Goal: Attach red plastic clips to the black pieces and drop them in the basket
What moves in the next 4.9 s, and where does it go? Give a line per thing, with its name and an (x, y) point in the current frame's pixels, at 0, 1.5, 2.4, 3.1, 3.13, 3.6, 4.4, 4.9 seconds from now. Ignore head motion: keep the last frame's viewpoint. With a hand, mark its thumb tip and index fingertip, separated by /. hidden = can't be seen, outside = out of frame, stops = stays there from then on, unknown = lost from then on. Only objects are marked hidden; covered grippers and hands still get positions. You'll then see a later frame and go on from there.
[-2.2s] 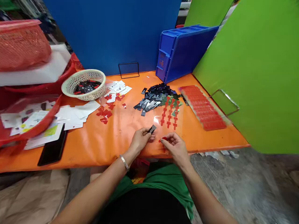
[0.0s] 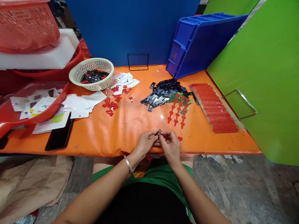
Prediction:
left hand: (161, 136)/(162, 134) (160, 137)/(162, 134) (162, 136)/(163, 136) (162, 136)/(163, 135) (162, 136)/(163, 135) (162, 136)/(163, 135) (148, 100)/(146, 98) (146, 101)/(146, 101)
right hand: (160, 135)/(162, 135) (160, 135)/(162, 135) (163, 132)/(164, 133) (161, 131)/(161, 133) (161, 130)/(161, 133) (166, 127)/(163, 135) (164, 128)/(160, 134) (167, 129)/(165, 131)

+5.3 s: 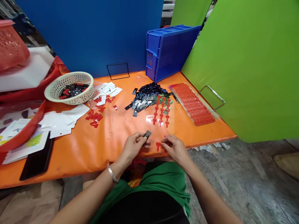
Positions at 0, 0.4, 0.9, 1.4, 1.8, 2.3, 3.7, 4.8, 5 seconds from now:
black plastic piece: (147, 134) (149, 134) (149, 135) (137, 131) (128, 133) (128, 134) (144, 137) stops
red plastic clip: (158, 146) (158, 147) (161, 144) (160, 128) (130, 125) (131, 125) (145, 139) (146, 138) (146, 136)
left hand: (149, 136)/(147, 137) (150, 137)/(150, 136) (149, 138)/(150, 137) (136, 134)/(138, 131) (127, 135)/(130, 133) (126, 135)/(129, 133) (146, 141)/(148, 138) stops
right hand: (163, 143)/(162, 144) (160, 144)/(159, 145) (160, 145)/(160, 147) (159, 140)/(163, 129) (137, 140)/(132, 127) (137, 140)/(134, 126) (146, 137)/(149, 137) (146, 138)/(148, 138) (148, 136)/(149, 136)

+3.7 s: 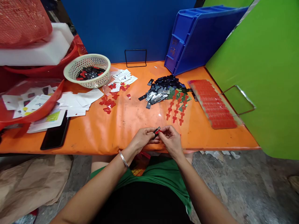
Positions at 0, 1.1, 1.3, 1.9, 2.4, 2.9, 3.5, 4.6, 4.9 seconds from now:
black plastic piece: (156, 131) (157, 131) (157, 131) (157, 132) (157, 131) (151, 126) hidden hidden hidden
red plastic clip: (158, 133) (159, 132) (159, 130) (159, 129) (159, 129) (153, 122) hidden hidden hidden
black plastic piece: hidden hidden hidden hidden hidden hidden hidden (146, 106) (151, 124)
left hand: (158, 135)/(161, 132) (157, 134)/(160, 132) (158, 133)/(161, 131) (159, 133)/(160, 131) (160, 132)/(161, 131) (151, 122)/(154, 122) (114, 78)/(113, 79) (147, 109)/(146, 110) (154, 127)/(151, 127)
right hand: (159, 131)/(162, 131) (159, 131)/(161, 132) (162, 130)/(162, 131) (162, 128)/(162, 131) (160, 128)/(169, 121) (168, 122)/(161, 129) (166, 124)/(160, 130) (172, 127)/(170, 128) (185, 135)/(183, 135)

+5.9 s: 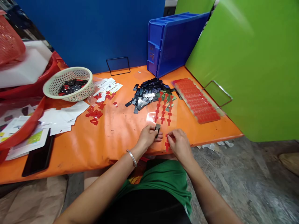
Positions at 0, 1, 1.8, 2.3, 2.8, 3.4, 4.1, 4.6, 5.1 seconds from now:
black plastic piece: (157, 129) (147, 134) (146, 134) (146, 134) (146, 134) (146, 136) (146, 135) (121, 115) hidden
red plastic clip: (167, 137) (147, 139) (147, 137) (148, 135) (147, 135) (147, 134) (147, 134) (122, 110) hidden
left hand: (158, 131)/(158, 129) (148, 140)/(149, 135) (148, 140)/(149, 135) (148, 140)/(150, 135) (148, 137)/(149, 135) (149, 137)/(149, 136) (149, 137)/(150, 135) (122, 114)/(123, 112) (116, 95)/(114, 95)
right hand: (170, 136)/(167, 137) (148, 136)/(152, 136) (147, 136)/(151, 135) (147, 136)/(151, 135) (149, 137)/(149, 136) (151, 133)/(152, 134) (149, 132)/(155, 127) (157, 127)/(155, 129) (171, 128)/(169, 129)

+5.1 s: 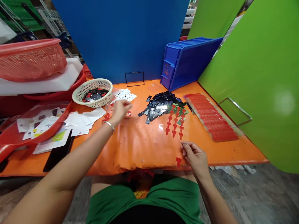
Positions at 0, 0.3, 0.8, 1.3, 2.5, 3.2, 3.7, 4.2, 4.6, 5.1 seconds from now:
black plastic piece: hidden hidden (159, 131) (171, 145) (159, 146) stops
red plastic clip: (179, 161) (179, 161) (180, 161) (179, 161) (162, 148) (159, 148) (160, 147) stops
left hand: (133, 105)/(131, 105) (156, 117)/(152, 116) (159, 134)/(158, 134) (171, 148)/(172, 148) (159, 152)/(161, 146) (159, 152)/(162, 147) (161, 152)/(162, 146) (160, 148)/(162, 146) stops
right hand: (184, 143)/(182, 144) (184, 144)/(181, 145) (183, 158)/(182, 160) (180, 160)/(178, 156) (162, 147)/(166, 147) (160, 147)/(164, 146) (160, 147)/(163, 146) (160, 147)/(162, 147) (164, 145)/(163, 146) (162, 143)/(163, 146)

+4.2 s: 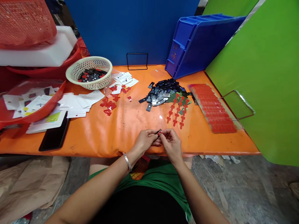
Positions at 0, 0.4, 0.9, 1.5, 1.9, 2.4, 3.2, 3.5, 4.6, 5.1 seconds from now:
black plastic piece: (158, 132) (159, 134) (159, 134) (158, 135) (158, 136) (148, 124) hidden hidden hidden hidden
red plastic clip: (160, 133) (160, 133) (160, 132) (159, 133) (159, 135) (150, 120) hidden hidden hidden hidden
black plastic piece: hidden hidden hidden hidden hidden hidden (148, 96) (147, 93) (136, 126) (136, 124)
left hand: (160, 135)/(162, 134) (161, 134)/(162, 134) (162, 135)/(162, 135) (161, 136)/(161, 136) (161, 137)/(162, 136) (147, 122)/(150, 121) (150, 99)/(148, 98) (148, 96)/(146, 97) (136, 125)/(137, 126) (135, 125)/(136, 125)
right hand: (160, 134)/(162, 134) (164, 132)/(164, 133) (162, 131)/(164, 133) (161, 131)/(164, 129) (161, 131)/(162, 135) (165, 128)/(162, 131) (163, 128)/(164, 135) (163, 128)/(164, 134) (142, 126)/(136, 122) (143, 129)/(135, 122)

